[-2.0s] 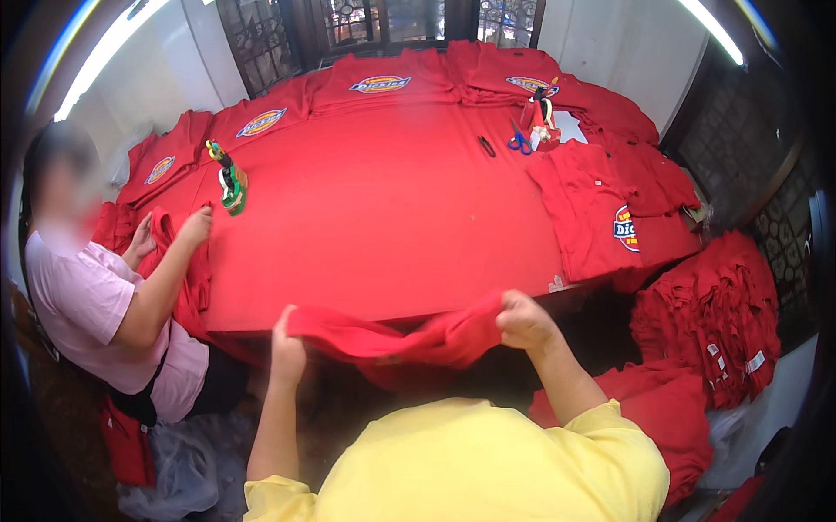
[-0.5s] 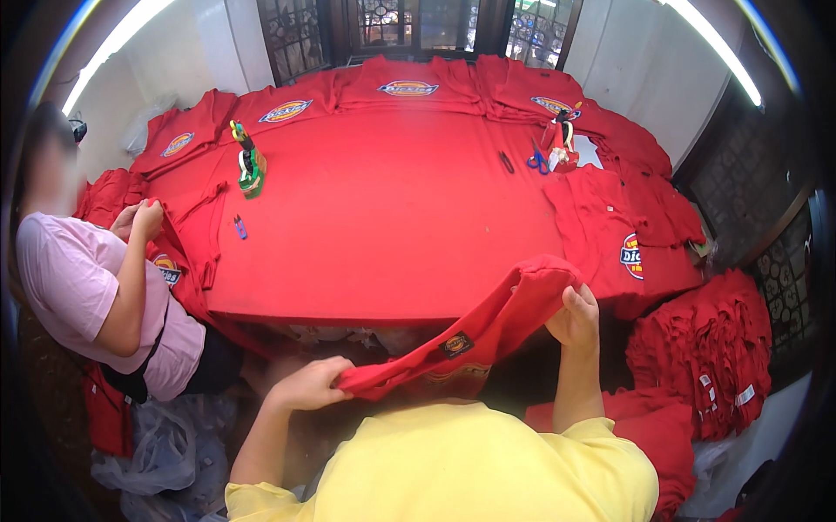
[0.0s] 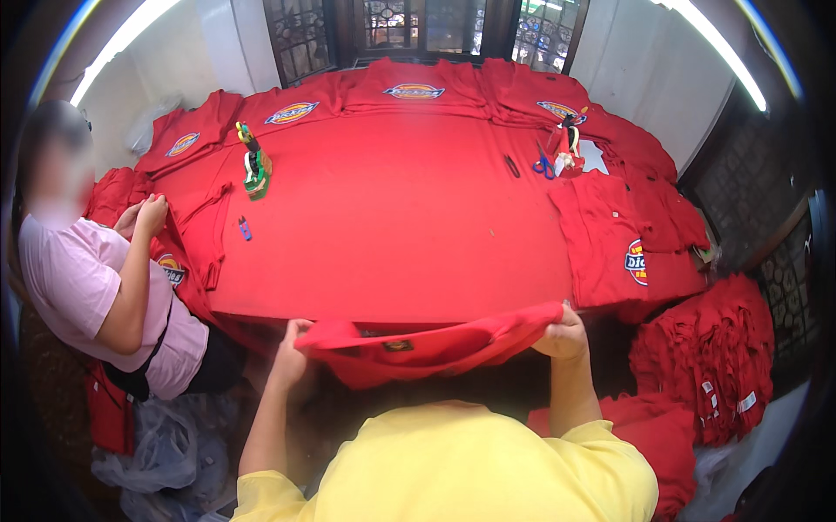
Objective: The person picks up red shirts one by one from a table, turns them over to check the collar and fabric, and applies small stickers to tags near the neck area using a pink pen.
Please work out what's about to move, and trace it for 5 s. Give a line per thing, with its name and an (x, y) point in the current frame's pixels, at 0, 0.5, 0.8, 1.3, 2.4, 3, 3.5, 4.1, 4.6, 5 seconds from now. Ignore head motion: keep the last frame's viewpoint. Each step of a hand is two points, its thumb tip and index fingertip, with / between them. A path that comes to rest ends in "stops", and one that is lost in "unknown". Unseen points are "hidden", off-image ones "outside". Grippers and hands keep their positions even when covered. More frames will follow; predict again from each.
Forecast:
red Dickies sleeveless shirt: (425, 355) (437, 336) (421, 348) (402, 271) (396, 271) (397, 273) (395, 270) (392, 259) (385, 245) (385, 234)
left hand: (312, 335)/(312, 329) (338, 362)/(364, 364) (282, 331)/(302, 317) (256, 208)/(261, 182) (343, 186)/(336, 186) (343, 183)/(331, 185) (316, 198)/(307, 209) (327, 173)/(341, 178) (349, 195)/(370, 199) (380, 263)/(399, 238)
right hand: (555, 332)/(529, 318) (567, 268)/(523, 268) (564, 268)/(531, 272) (570, 185)/(542, 171) (440, 181)/(448, 179) (440, 176)/(452, 173) (470, 193)/(482, 198) (463, 163)/(446, 173) (414, 209)/(413, 218) (386, 261)/(384, 240)

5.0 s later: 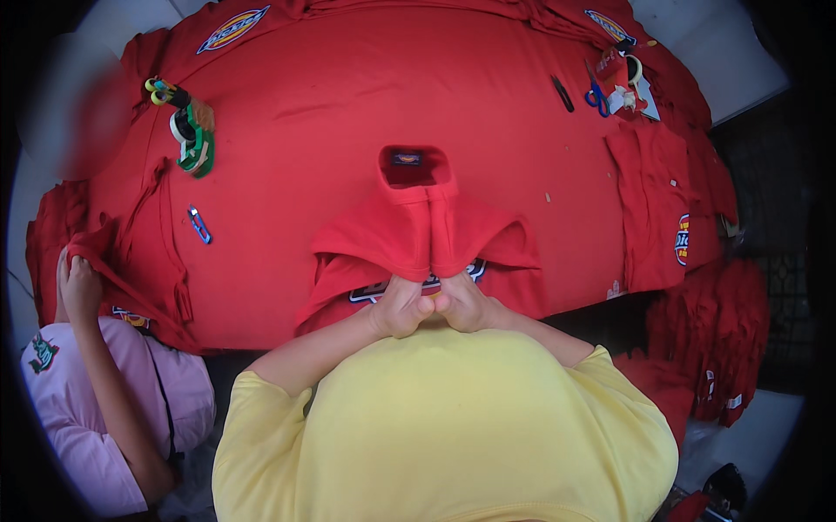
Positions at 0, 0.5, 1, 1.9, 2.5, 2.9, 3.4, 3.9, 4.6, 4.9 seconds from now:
red Dickies sleeveless shirt: (421, 241) (418, 250) (405, 250) (474, 267) (438, 262) (437, 262) (442, 224) (415, 237) (446, 209) (470, 223)
left hand: (426, 305)/(438, 235) (421, 304)/(438, 234) (411, 193)/(413, 182) (297, 230)/(323, 240) (318, 291)/(316, 272) (323, 319)/(319, 297) (282, 97)/(328, 112) (333, 246)/(326, 250) (415, 266)/(407, 251) (442, 266)/(429, 257)
right hand: (437, 305)/(415, 241) (435, 316)/(406, 246) (448, 232)/(437, 215) (665, 190)/(643, 175) (560, 252)/(544, 240) (570, 262)/(556, 252) (572, 64)/(547, 83) (338, 126)/(339, 101) (423, 250)/(421, 244) (466, 243)/(461, 246)

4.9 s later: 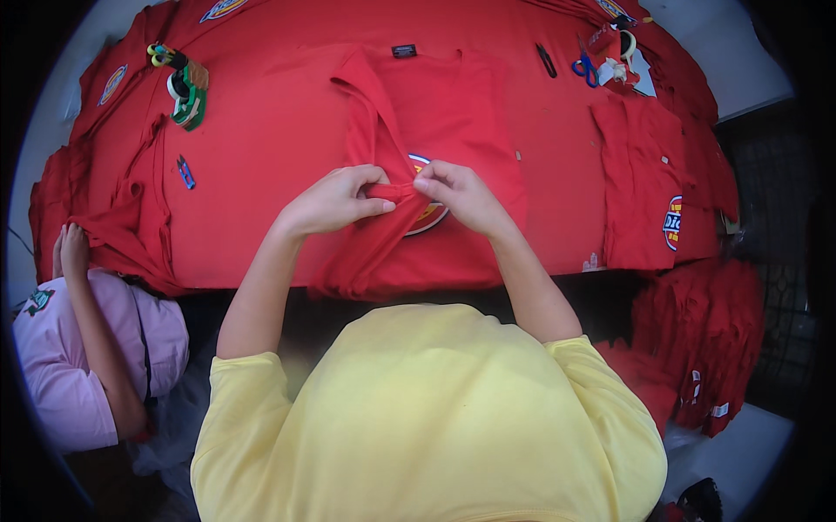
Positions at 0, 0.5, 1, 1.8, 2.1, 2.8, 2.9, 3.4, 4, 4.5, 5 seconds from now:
red Dickies sleeveless shirt: (428, 170) (426, 187) (433, 192) (410, 150) (399, 97) (407, 72) (403, 77) (417, 140) (442, 245) (415, 141) (414, 157)
left hand: (391, 207)/(381, 199) (329, 179)/(323, 192) (419, 217)/(413, 209) (169, 81)/(164, 80) (294, 148)/(278, 113) (265, 167)/(261, 156) (251, 187)/(251, 167) (270, 242)/(259, 215) (110, 218)/(132, 177) (334, 281)/(330, 223) (331, 272)/(324, 260)
right hand: (418, 186)/(416, 190) (508, 165)/(517, 158) (507, 186)/(494, 180) (610, 45)/(602, 36) (518, 114)/(515, 95) (544, 161)/(545, 150) (570, 167)/(570, 155) (593, 200)/(589, 189) (702, 177)/(683, 152) (553, 234)/(526, 208) (521, 207)/(515, 198)

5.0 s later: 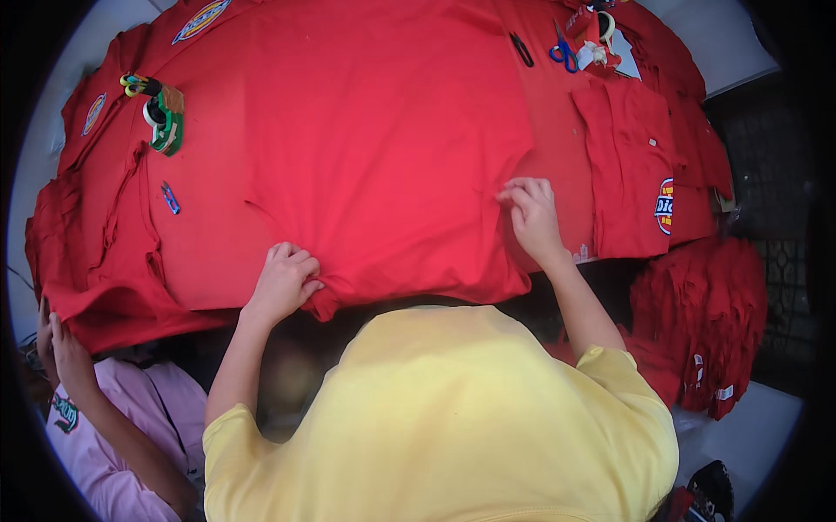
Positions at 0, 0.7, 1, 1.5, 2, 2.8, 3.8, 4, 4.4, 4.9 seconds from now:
red Dickies sleeveless shirt: (389, 163) (383, 160) (379, 165) (370, 190) (382, 166) (388, 158) outside outside stops
left hand: (317, 286)/(309, 275) (320, 283)/(312, 273) (327, 357)/(319, 347) (299, 313)/(304, 308) (261, 294)/(250, 283) (61, 142)/(72, 122) outside (506, 20)/outside (437, 107)/(427, 83) unknown
right hand: (503, 205)/(496, 196) (562, 255)/(555, 229) (517, 274)/(501, 271) (505, 242)/(490, 237) (536, 208)/(543, 190) (681, 119)/(665, 86) outside (654, 39)/(656, 36) (675, 143)/(681, 132) (622, 171)/(644, 162)

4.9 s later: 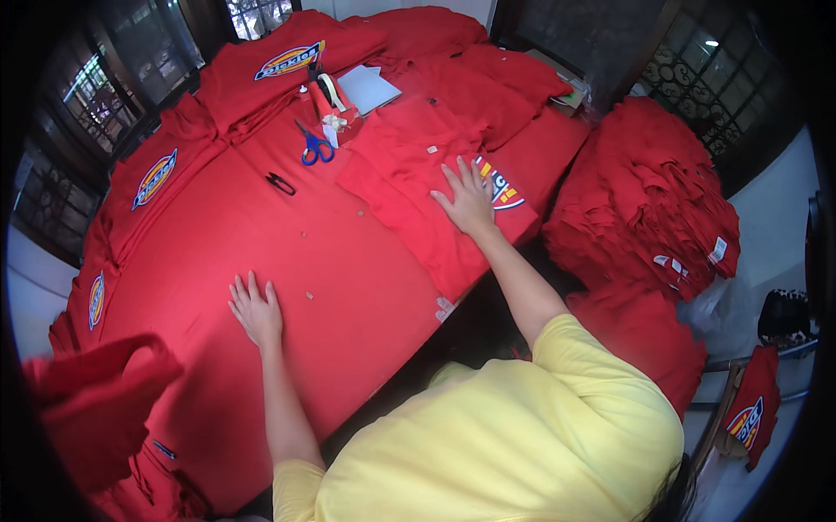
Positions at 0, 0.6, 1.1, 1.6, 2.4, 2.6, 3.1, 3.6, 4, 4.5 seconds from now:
right hand: (435, 193)/(448, 164) (439, 130)/(458, 127) (419, 132)/(438, 118) (477, 171)/(489, 158) (435, 243)/(452, 207) (441, 235)/(457, 203) (444, 231)/(458, 200) (444, 231)/(464, 198) (443, 232)/(461, 199) (438, 237)/(461, 201)

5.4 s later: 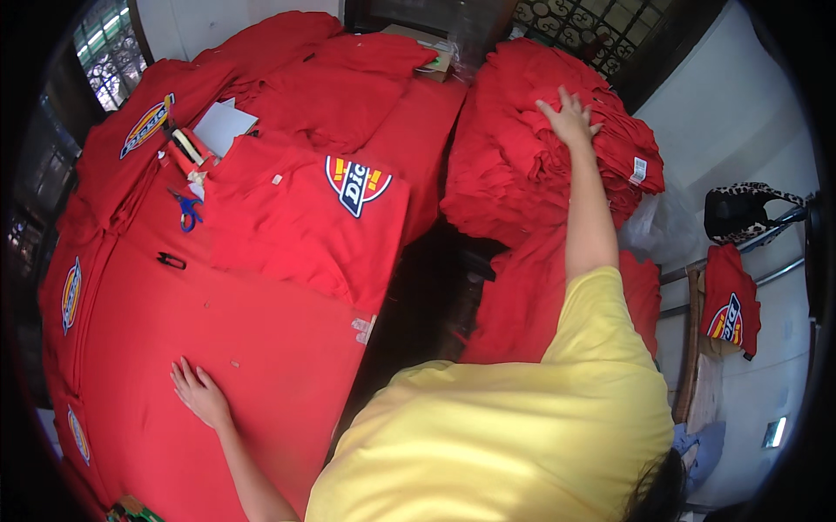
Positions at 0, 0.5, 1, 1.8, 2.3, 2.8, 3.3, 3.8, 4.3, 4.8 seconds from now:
bundle of inside-out red shirts: (568, 117) (560, 116) (587, 58) (504, 305) (195, 453) (229, 461) (226, 447) (225, 452) (219, 458) (229, 454)
right hand: (544, 100)/(567, 86) (538, 104)/(561, 92) (624, 53)/(637, 60) (764, 374)/(770, 365) (289, 353)/(283, 352) (198, 357)/(192, 343) (161, 353)/(156, 329) (161, 390)/(149, 365) (277, 490)/(268, 501) (173, 347)/(185, 335)

